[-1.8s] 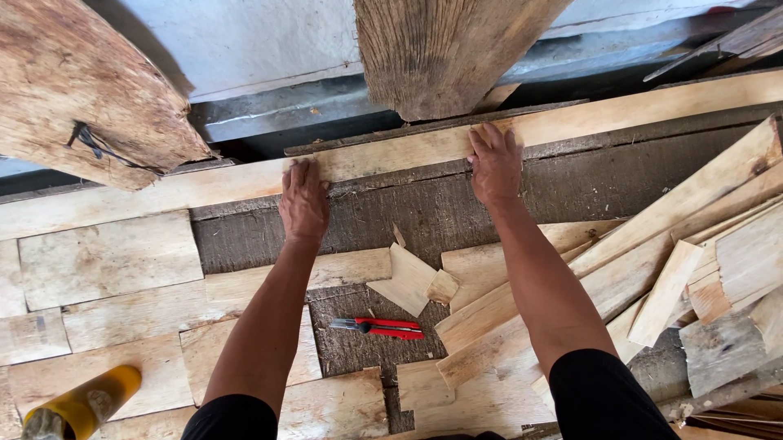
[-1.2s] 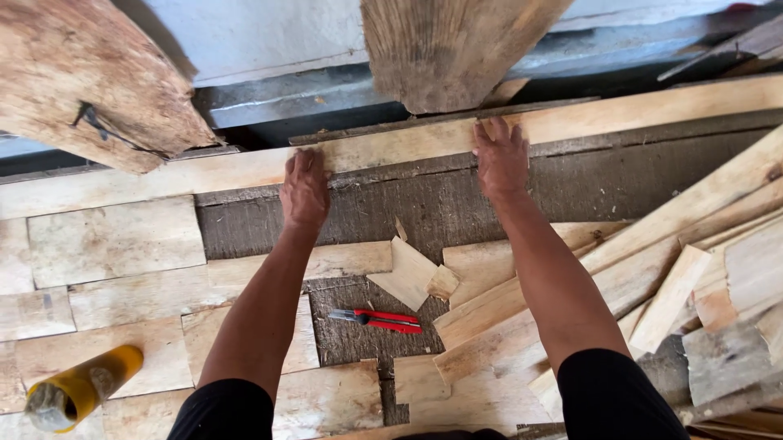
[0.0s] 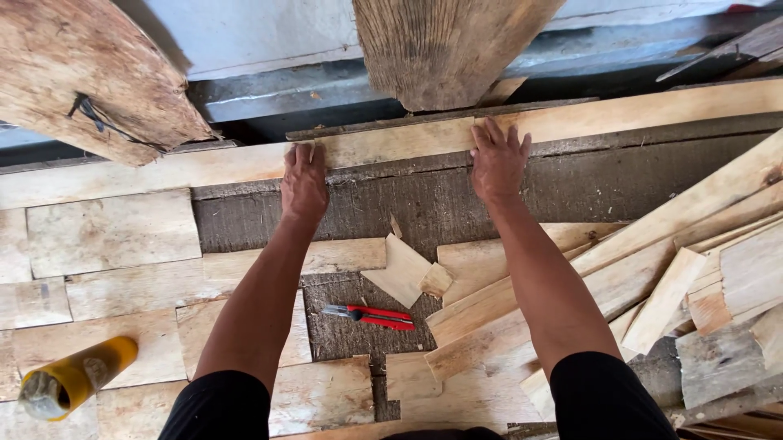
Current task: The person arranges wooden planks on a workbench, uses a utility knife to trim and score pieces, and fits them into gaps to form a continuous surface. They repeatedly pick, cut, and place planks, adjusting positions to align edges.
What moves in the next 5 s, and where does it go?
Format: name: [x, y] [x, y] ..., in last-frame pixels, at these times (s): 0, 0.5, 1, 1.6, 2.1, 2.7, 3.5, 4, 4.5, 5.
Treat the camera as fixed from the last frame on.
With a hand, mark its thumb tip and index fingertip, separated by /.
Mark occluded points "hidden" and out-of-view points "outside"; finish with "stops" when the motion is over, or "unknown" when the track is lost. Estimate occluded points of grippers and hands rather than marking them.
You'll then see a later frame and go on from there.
long narrow wood strip: [636, 111] [636, 111] [636, 111] [636, 111] [636, 111] [636, 111] [695, 98] [670, 92] [668, 89] [654, 89]
left hand: [317, 175]/[320, 146] [310, 177]/[321, 144] [315, 170]/[324, 139] [358, 142]/[338, 111] [487, 153]/[496, 110] [491, 149]/[500, 109] [490, 147]/[498, 111] [489, 144]/[496, 111] stops
right hand: [472, 152]/[475, 127] [486, 155]/[474, 131] [481, 151]/[477, 122] [526, 114]/[589, 120] [562, 111]/[618, 123] [578, 109]/[626, 118] [617, 116]/[642, 123] [612, 112]/[641, 116] [610, 108]/[645, 112] [605, 107]/[642, 113]

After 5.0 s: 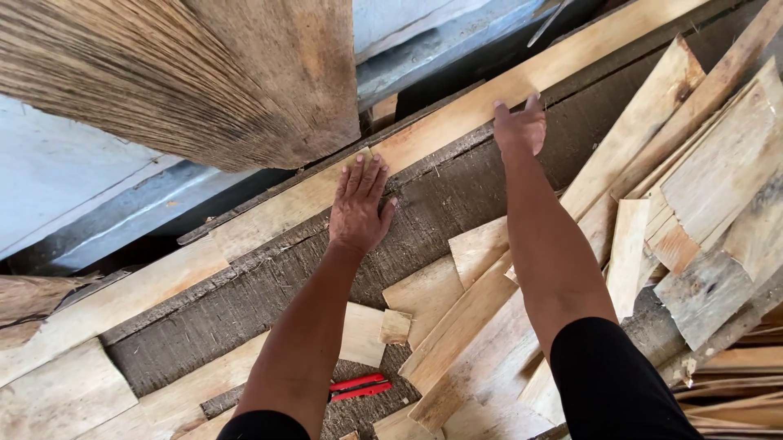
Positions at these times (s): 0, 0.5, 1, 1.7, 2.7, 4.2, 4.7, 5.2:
long narrow wood strip: [532, 77] [591, 288] stops
short narrow pale plank: [226, 374] [226, 374] [226, 374] [226, 374] [226, 374] outside outside outside
small square wood piece: [361, 335] [361, 335] [361, 335] [348, 352] [339, 331] [349, 316] [308, 302] outside
tiny wood scrap: [395, 326] [395, 326] [395, 326] hidden [383, 315] [391, 316] [351, 309] hidden
left hand: [395, 198]/[384, 162] [390, 202]/[377, 160] [319, 348]/[295, 334] outside outside outside outside outside
right hand: [500, 106]/[539, 96] [543, 237]/[609, 206] [444, 383]/[444, 361] [370, 353]/[357, 315] [365, 314]/[365, 290] [385, 274]/[388, 264] [340, 270]/[344, 253] outside

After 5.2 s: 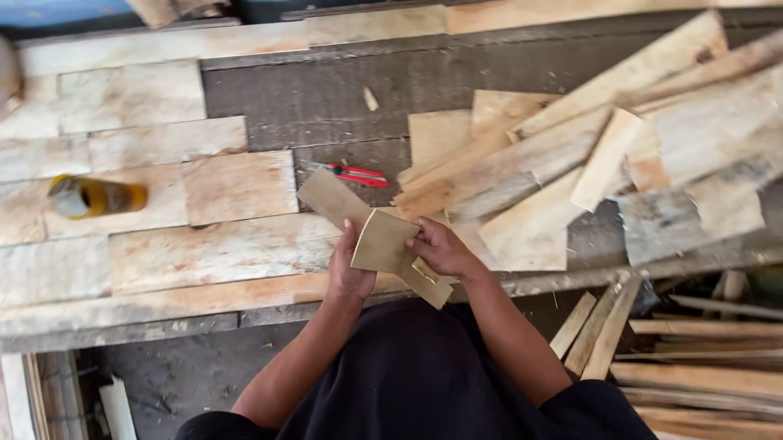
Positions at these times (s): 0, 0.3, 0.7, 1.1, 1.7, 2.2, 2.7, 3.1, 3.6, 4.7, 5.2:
wide plank with a knot hole: hidden hidden hidden hidden hidden hidden hidden hidden hidden [613, 130] [549, 173]
short narrow pale plank: [373, 238] [513, 217] [700, 166] [712, 154] [712, 154] [712, 154] [712, 154] [712, 154] hidden hidden hidden
small square wood piece: [385, 242] [504, 196] [664, 157] [601, 130] stops
gray stained wood sheet: [675, 224] [675, 224] [675, 224] [675, 224] [675, 224] [736, 242] [732, 193] [692, 181] [681, 201] stops
mottled wood strip: hidden [768, 155] [768, 155] [768, 155] [768, 155] [768, 155] [745, 118] [717, 127] stops
long plank with rusty brown end: [630, 73] [630, 73] [630, 73] [630, 73] [630, 73] [630, 73] [630, 73] [630, 73] [632, 70] [572, 100] [604, 93]
left hand: [344, 221]/[371, 214] [379, 216]/[405, 221] [368, 236]/[377, 241] [348, 255]/[355, 256] [349, 265]/[356, 268] [355, 261]/[361, 265] [356, 259]/[362, 263] [360, 263]/[365, 264] [409, 216]/[386, 207] [481, 234]/[486, 219] [442, 212]/[443, 206]
right hand: [405, 247]/[398, 237] [506, 226]/[508, 222] [647, 179]/[642, 181] [640, 221]/[662, 229] [649, 246]/[675, 223] [754, 289]/[763, 279] [754, 261]/[759, 244] [643, 232]/[668, 218] [546, 132]/[527, 108] [561, 207]/[566, 209] [498, 261]/[502, 253]

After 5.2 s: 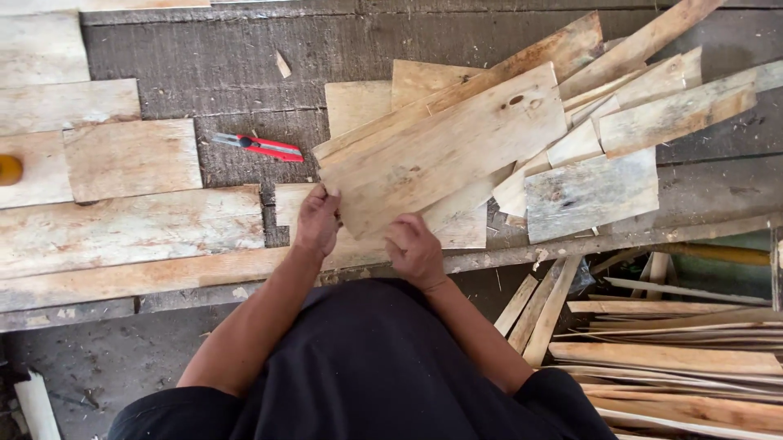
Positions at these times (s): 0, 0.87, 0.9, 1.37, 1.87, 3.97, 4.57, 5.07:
red utility knife: [261, 145] [261, 145] [261, 145] hidden hidden [248, 110] [248, 143] [213, 114]
wide plank with a knot hole: [443, 149] [421, 164] [419, 164] [383, 155] [219, 128] outside [105, 213] [113, 210]
left hand: [339, 189]/[343, 183] [261, 194]/[283, 185] [265, 194]/[283, 186] [173, 228]/[231, 200] [94, 198]/[97, 184] outside [177, 116]/[179, 113] [233, 166]/[199, 129]
right hand: [387, 240]/[390, 231] [470, 180]/[472, 176] [469, 179]/[472, 175] [445, 168]/[440, 154] [292, 176]/[294, 163] [269, 130]/[267, 118] [257, 160]/[250, 128] [231, 136]/[207, 103]

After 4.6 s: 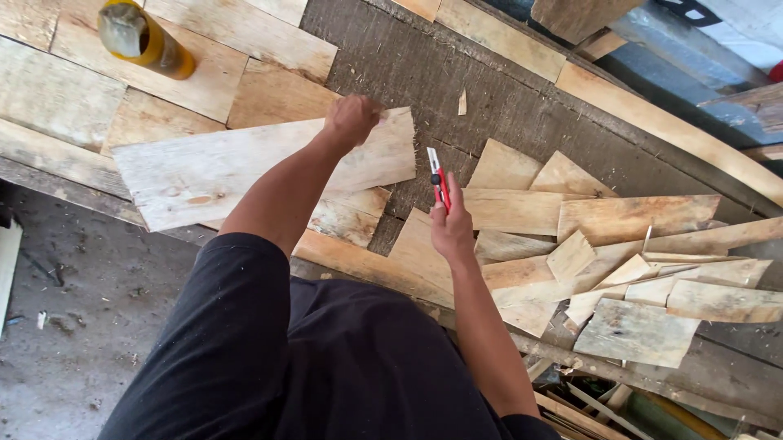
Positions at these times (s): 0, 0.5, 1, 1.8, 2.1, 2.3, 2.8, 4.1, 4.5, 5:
red utility knife: [439, 183] [416, 136] [409, 135] [411, 154] [417, 186] [421, 196] [407, 129] [454, 244] stops
wide plank with a knot hole: [267, 167] [276, 169] [274, 166] [272, 162] [272, 165] [270, 164] [270, 167] [287, 161] [291, 169] [289, 177]
left hand: [382, 119]/[382, 115] [399, 185]/[391, 139] [396, 182]/[390, 139] [396, 180]/[389, 138] [397, 179]/[389, 136] [396, 178]/[389, 136] [395, 180]/[387, 140] [382, 175]/[374, 133] [288, 197]/[260, 128] [265, 159]/[256, 150]
right hand: [441, 202]/[451, 174] [422, 165]/[424, 130] [417, 165]/[415, 130] [424, 189]/[421, 151] [427, 217]/[424, 178] [436, 230]/[427, 195] [413, 156]/[416, 122] [459, 256]/[465, 254] [453, 265]/[464, 259] [456, 266]/[472, 253]

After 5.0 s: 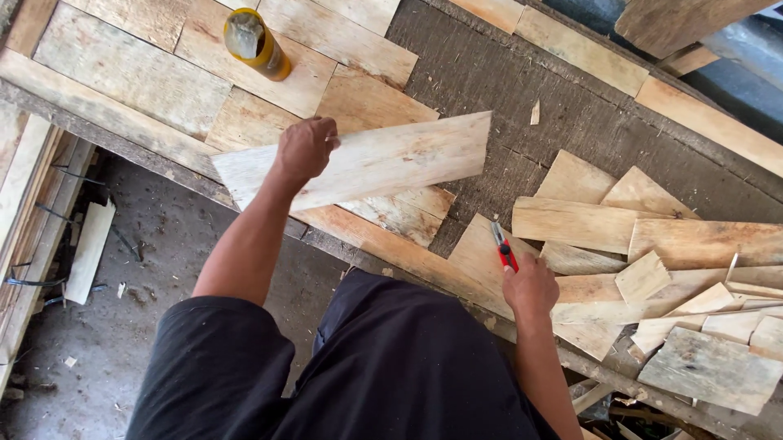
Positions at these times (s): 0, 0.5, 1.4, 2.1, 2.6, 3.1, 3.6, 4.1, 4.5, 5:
wide plank with a knot hole: [357, 164] [482, 96] [453, 153] [450, 146] [454, 144] [490, 108] [495, 93] [507, 92] [509, 86] [505, 94]
left hand: [338, 145]/[331, 136] [438, 166]/[432, 155] [332, 146]/[328, 145] [374, 173]/[366, 148] [377, 165]/[365, 137] [369, 82]/[369, 71] [380, 58]/[379, 49] [391, 47]/[396, 40] stops
right hand: [506, 269]/[524, 259] [489, 205]/[534, 173] [489, 131]/[491, 131] [488, 130]/[490, 131] [494, 132]/[495, 131] [543, 98]/[553, 83] [601, 145]/[602, 141] [603, 149]/[612, 141] [602, 144]/[612, 137] [594, 152]/[610, 146]

